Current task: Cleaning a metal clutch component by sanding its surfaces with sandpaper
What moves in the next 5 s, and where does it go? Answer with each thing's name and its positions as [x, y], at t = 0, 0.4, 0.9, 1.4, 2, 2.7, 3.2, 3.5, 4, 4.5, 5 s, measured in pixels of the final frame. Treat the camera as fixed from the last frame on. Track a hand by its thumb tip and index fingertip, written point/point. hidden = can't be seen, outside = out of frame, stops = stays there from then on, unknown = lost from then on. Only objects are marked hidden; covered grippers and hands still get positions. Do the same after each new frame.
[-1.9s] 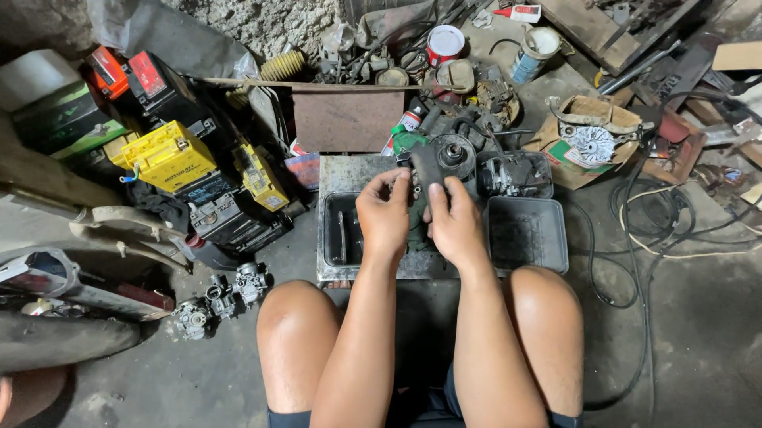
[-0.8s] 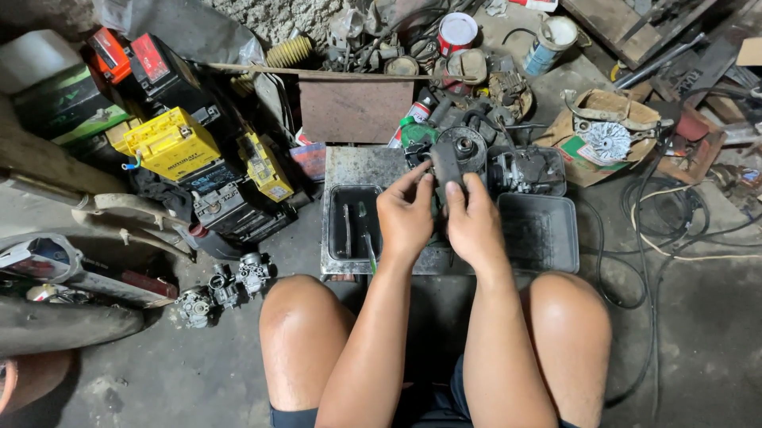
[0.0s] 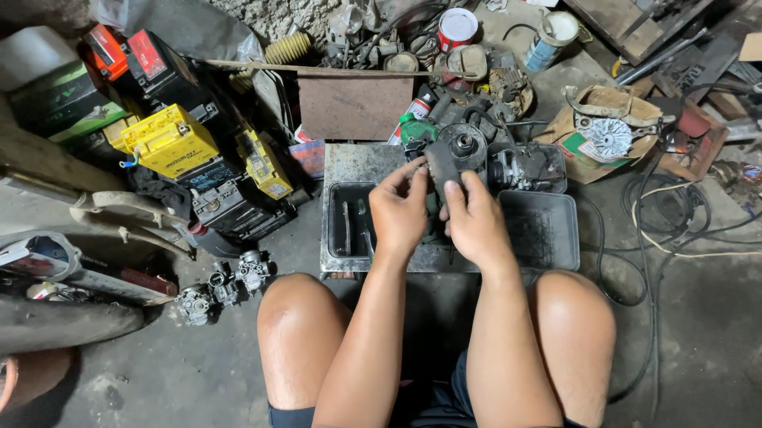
dark gray folded sandpaper strip: [444, 169] [454, 159] [477, 161] [490, 162] [450, 170] stops
small metal clutch component: [425, 165] [420, 170] [440, 179] [449, 183] [432, 174] [431, 174] hidden hidden hidden hidden hidden
left hand: [420, 172]/[422, 160] [409, 176]/[419, 152] [442, 184]/[441, 175] [451, 186]/[448, 176] [429, 173]/[432, 171] [426, 174]/[431, 174] [418, 171]/[421, 168] [424, 173]/[426, 166] [422, 173]/[426, 168] [421, 172]/[424, 168] [417, 167]/[422, 165]
right hand: [454, 184]/[444, 196] [463, 174]/[452, 186] [455, 181]/[463, 175] [463, 182]/[474, 172] [451, 183]/[467, 173] [448, 181]/[461, 179] stops

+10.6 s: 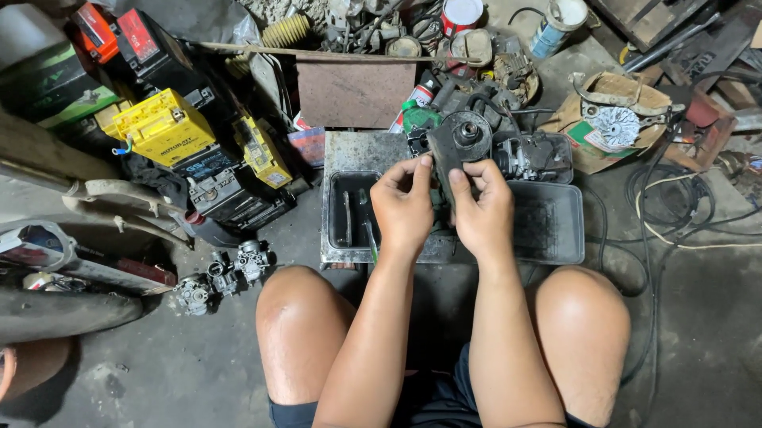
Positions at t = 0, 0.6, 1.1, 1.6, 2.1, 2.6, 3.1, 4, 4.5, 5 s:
right hand: [456, 172]/[456, 172] [452, 171]/[443, 178] [449, 168]/[455, 165] [449, 174]/[441, 180] [447, 172]/[447, 173] [455, 173]/[452, 172] [453, 173]/[446, 179] [462, 169]/[458, 172] [456, 170]/[441, 182] [456, 168]/[444, 180]

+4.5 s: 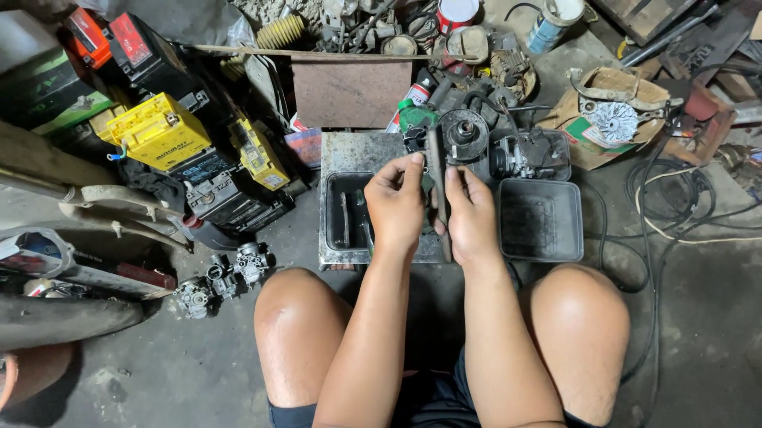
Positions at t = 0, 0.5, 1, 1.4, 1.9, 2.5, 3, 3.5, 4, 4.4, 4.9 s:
dark gray folded sandpaper strip: [437, 170] [438, 166] [437, 166] [437, 159] [434, 158] [478, 154] [440, 160] [444, 155] [449, 172] [494, 169] [435, 165]
left hand: [426, 157]/[433, 160] [429, 154]/[436, 159] [421, 158]/[428, 162] [414, 157]/[421, 160] [413, 154]/[420, 155] [409, 153]/[417, 156] [422, 159]/[429, 165] stops
right hand: [451, 170]/[436, 181] [451, 168]/[440, 180] [453, 170]/[441, 182] [450, 171]/[452, 171] [448, 168]/[452, 166] [492, 166]/[484, 167] [452, 168]/[443, 177] [457, 165]/[458, 166] [462, 168]/[437, 177] [507, 169]/[474, 170] [452, 174]/[442, 180]

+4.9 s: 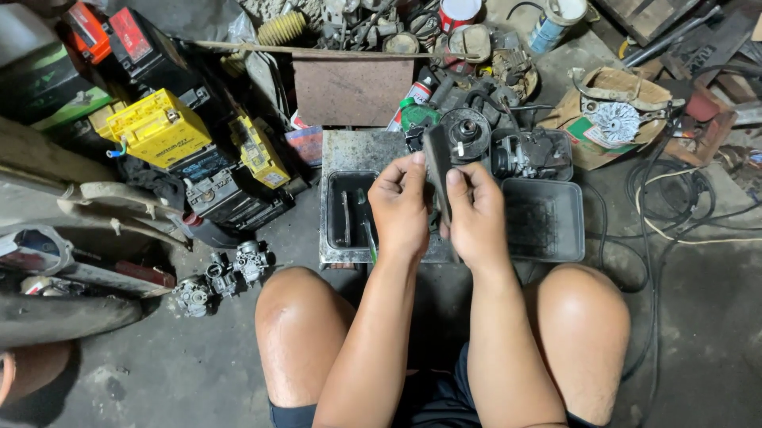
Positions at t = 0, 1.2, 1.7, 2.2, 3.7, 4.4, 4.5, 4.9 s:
dark gray folded sandpaper strip: [438, 164] [497, 160] [494, 167] [499, 163] [468, 157] [449, 157] [449, 155] [458, 166]
small metal clutch component: hidden [454, 169] [446, 173] [443, 171] [434, 157] [436, 152] stops
left hand: [419, 158]/[428, 161] [440, 162]/[446, 156] [454, 175]/[447, 159] [448, 179]/[445, 150] [425, 160]/[425, 154] stops
right hand: [455, 173]/[445, 179] [459, 180]/[464, 184] [465, 178]/[465, 187] [470, 174]/[467, 183] [483, 170]/[470, 161] [448, 172]/[462, 160] [444, 169]/[465, 158] [468, 168]/[465, 166]

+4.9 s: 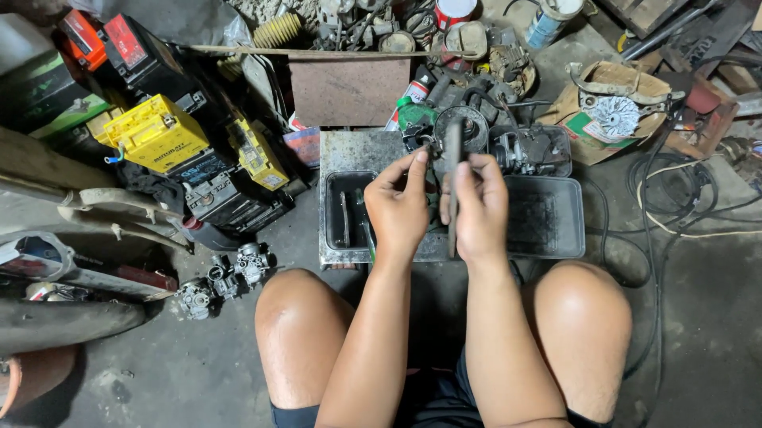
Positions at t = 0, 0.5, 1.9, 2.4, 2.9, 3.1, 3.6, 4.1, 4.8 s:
dark gray folded sandpaper strip: [455, 164] [449, 156] [459, 161] [448, 157] [444, 159] [440, 156] [452, 157] [439, 159] [495, 165]
small metal clutch component: [433, 147] hidden [433, 151] hidden hidden hidden [424, 153] [436, 159] [453, 167]
left hand: [421, 156]/[423, 151] [428, 157]/[430, 157] [411, 157]/[418, 159] [424, 158]/[430, 160] [420, 158]/[426, 157] [419, 158]/[425, 156] [408, 154]/[417, 158] [420, 156]/[426, 158] [447, 165]/[442, 163]
right hand: [464, 167]/[461, 164] [449, 169]/[461, 160] [465, 169]/[465, 159] [445, 169]/[460, 157] [439, 171]/[457, 158] [440, 170]/[449, 161] [448, 171]/[468, 158] [445, 172]/[446, 166] [462, 171]/[465, 172]

